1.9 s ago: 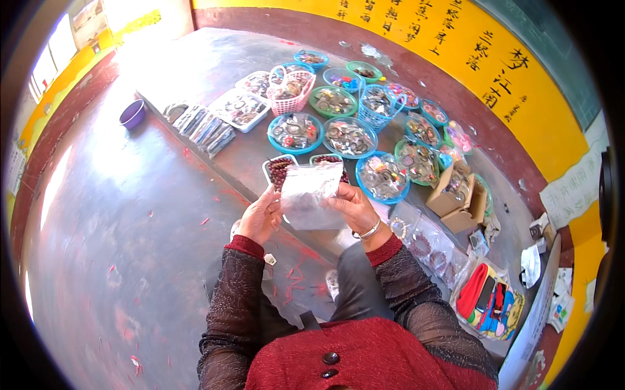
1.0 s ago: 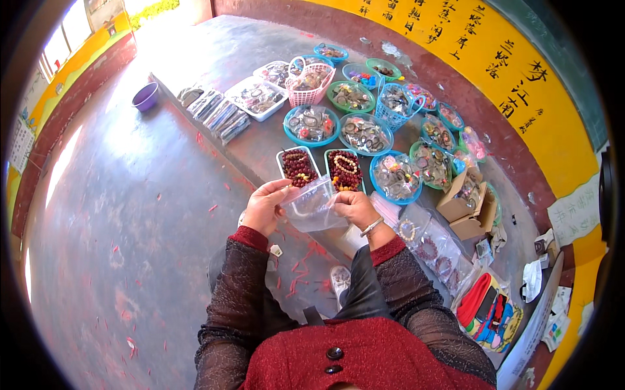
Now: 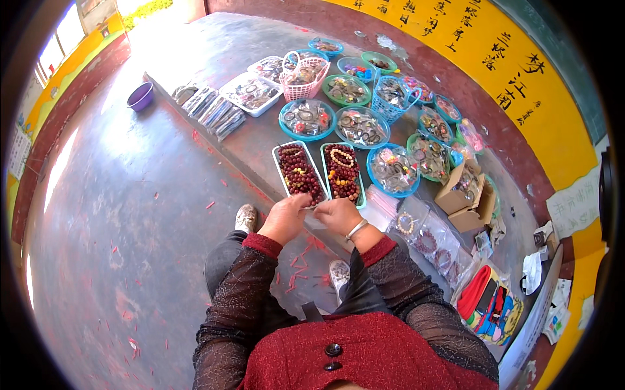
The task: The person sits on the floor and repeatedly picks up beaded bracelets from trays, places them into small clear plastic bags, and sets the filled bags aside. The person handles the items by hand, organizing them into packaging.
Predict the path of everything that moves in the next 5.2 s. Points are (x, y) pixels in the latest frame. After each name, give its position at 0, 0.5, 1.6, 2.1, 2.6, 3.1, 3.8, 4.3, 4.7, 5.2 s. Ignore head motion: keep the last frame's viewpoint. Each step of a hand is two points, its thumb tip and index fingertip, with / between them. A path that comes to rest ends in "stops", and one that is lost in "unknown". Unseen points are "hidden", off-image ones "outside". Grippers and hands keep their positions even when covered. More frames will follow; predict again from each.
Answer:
clear plastic zip bag: (313, 212) (320, 195) (316, 191) (316, 195) (303, 197) (304, 216) (308, 209) (278, 204) (264, 195) (274, 200)
dark red beaded bracelet: (306, 184) (306, 184) (306, 184) (306, 184) (306, 184) (306, 184) (306, 184) (306, 184) (306, 184) (279, 171)
left hand: (305, 207)/(308, 198) (308, 196)/(310, 194) (305, 198)/(313, 200) (306, 200)/(311, 202) (298, 204)/(293, 195) (300, 210)/(299, 211) (296, 207)/(295, 206) (262, 194)/(263, 195) (246, 189)/(247, 187) (258, 191)/(259, 192)
right hand: (317, 216)/(318, 213) (318, 196)/(316, 197) (312, 203)/(314, 201) (315, 202)/(317, 201) (315, 206)/(316, 202) (311, 213)/(308, 205) (303, 224)/(302, 223) (316, 190)/(312, 186) (305, 197)/(303, 192) (313, 179)/(314, 176)

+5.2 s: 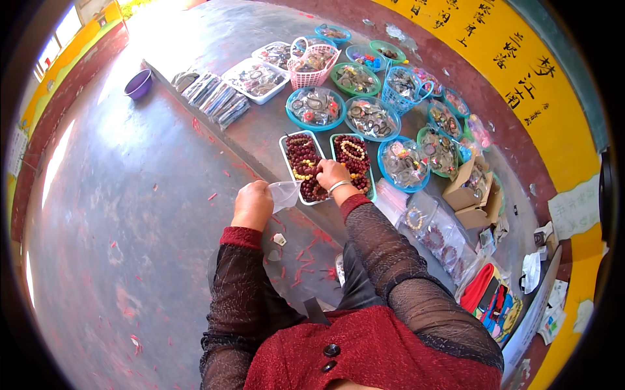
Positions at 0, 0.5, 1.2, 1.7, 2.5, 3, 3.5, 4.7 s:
clear plastic zip bag: (282, 196) (300, 207) (313, 211) (315, 213) (309, 204) (300, 172) (306, 182) (320, 173)
dark red beaded bracelet: (313, 180) (345, 183) (328, 214) (324, 220) (318, 221) (314, 224) (318, 209) (336, 215)
left hand: (266, 187)/(267, 187) (283, 197)/(283, 197) (301, 197)/(300, 199) (307, 200)/(303, 204) (293, 190)/(301, 197) (257, 160)/(287, 158) (297, 183)/(303, 178) (296, 173)/(308, 175)
right hand: (321, 172)/(321, 169) (347, 170)/(343, 162) (335, 192)/(327, 183) (325, 206)/(318, 200) (338, 204)/(319, 184) (327, 192)/(313, 185) (325, 184)/(313, 176) (337, 173)/(325, 174)

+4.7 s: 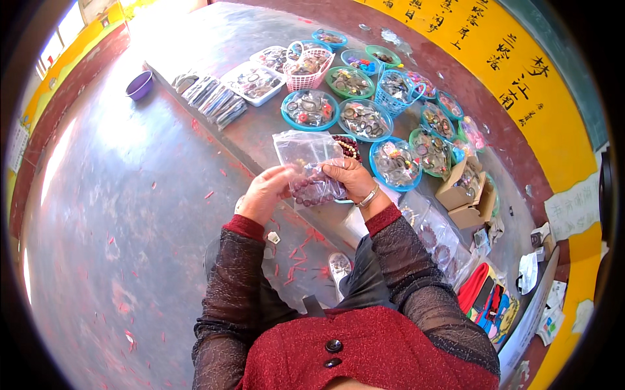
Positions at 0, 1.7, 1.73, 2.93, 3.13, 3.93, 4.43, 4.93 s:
clear plastic zip bag: (311, 168) (457, 252) (455, 253) (453, 266) (452, 266) (453, 264) stops
dark red beaded bracelet: (311, 188) (454, 258) (453, 258) (446, 269) stops
left hand: (288, 166)/(299, 170) (305, 190)/(307, 192) (305, 189)/(307, 192) (294, 198)/(292, 202) (294, 200)/(292, 204) (304, 201)/(302, 206) outside unknown
right hand: (327, 167)/(315, 169) (466, 248)/(463, 248) (466, 249)/(463, 249) (454, 268)/(454, 269) (453, 270)/(453, 271) (455, 276)/(456, 278) (425, 238)/(425, 235) (382, 224)/(377, 223)

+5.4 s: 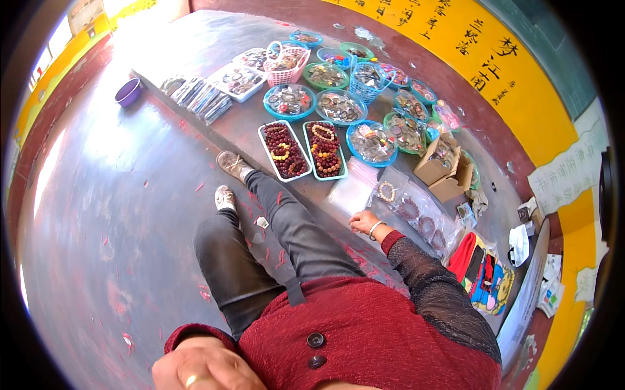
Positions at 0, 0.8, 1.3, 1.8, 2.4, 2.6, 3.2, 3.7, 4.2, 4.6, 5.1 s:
clear plastic zip bag: (353, 187) (353, 187) (353, 187) (353, 187) (353, 187) (353, 187) (353, 187) (351, 188) (354, 190) (314, 190) (277, 231)
left hand: outside (266, 189)/(273, 199) (263, 189)/(269, 197) (287, 197)/(279, 201) (287, 196)/(281, 199) (287, 197)/(283, 199) (262, 263)/(255, 252) (266, 239)/(263, 239) (266, 219)/(262, 222) (274, 191)/(291, 202) (265, 203)/(272, 202)
right hand: (348, 224)/(347, 223) (345, 215)/(348, 211) (347, 209)/(348, 210) (355, 207)/(354, 208) (354, 218)/(353, 218) (356, 219)/(356, 219) (354, 216)/(356, 210) (345, 211)/(348, 210) (364, 193)/(366, 193) (319, 220)/(318, 211) (306, 249)/(304, 236)

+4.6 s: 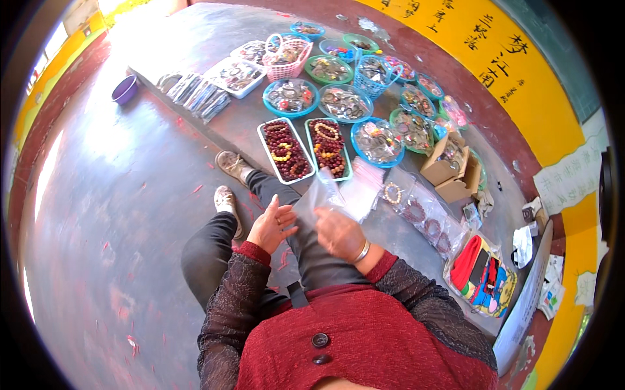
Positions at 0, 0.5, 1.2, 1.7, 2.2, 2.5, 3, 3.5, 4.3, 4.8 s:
clear plastic zip bag: (318, 198) (279, 241) (276, 254) (274, 251) (277, 259) (278, 258) (280, 259) (282, 260) (282, 254) (280, 246)
left hand: (275, 198)/(293, 208) (266, 213)/(273, 210) (265, 228)/(270, 219) (270, 228)/(264, 211) (270, 236)/(269, 231) (271, 240)/(273, 226) (274, 242)/(278, 226) (276, 244)/(281, 229) (283, 240)/(281, 230) (270, 236)/(273, 231)
right hand: (323, 230)/(322, 221) (309, 262)/(308, 249) (306, 233)/(304, 230) (293, 235)/(294, 235) (298, 235)/(291, 240) (298, 241)/(293, 244) (296, 242)/(292, 243) (296, 244)/(293, 244) (295, 240)/(295, 238) (290, 241)/(295, 239)

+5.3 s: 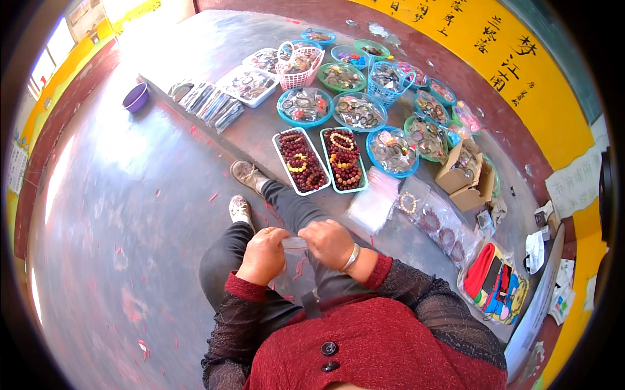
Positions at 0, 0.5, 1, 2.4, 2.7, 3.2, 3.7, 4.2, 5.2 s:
clear plastic zip bag: (294, 249) (299, 242) (288, 249) (284, 256) (284, 252) (282, 237) (285, 241) (287, 247) (283, 247)
dark red beaded bracelet: (313, 180) (313, 180) (315, 181) (346, 216) (336, 205) (323, 221) (297, 223) (290, 227) (285, 228)
left hand: (278, 241)/(286, 235) (280, 238)/(286, 235) (272, 225)/(271, 224) (272, 224)/(272, 223) (273, 224)/(273, 223) (264, 216)/(264, 212) (272, 222)/(272, 221) (281, 226)/(282, 225) (280, 222)/(284, 224)
right hand: (307, 241)/(304, 236) (314, 234)/(312, 227) (319, 193)/(319, 184) (366, 189)/(343, 191) (361, 185)/(330, 180) (335, 203)/(308, 203) (308, 227)/(300, 216) (300, 231)/(294, 222) (292, 226)/(287, 217)

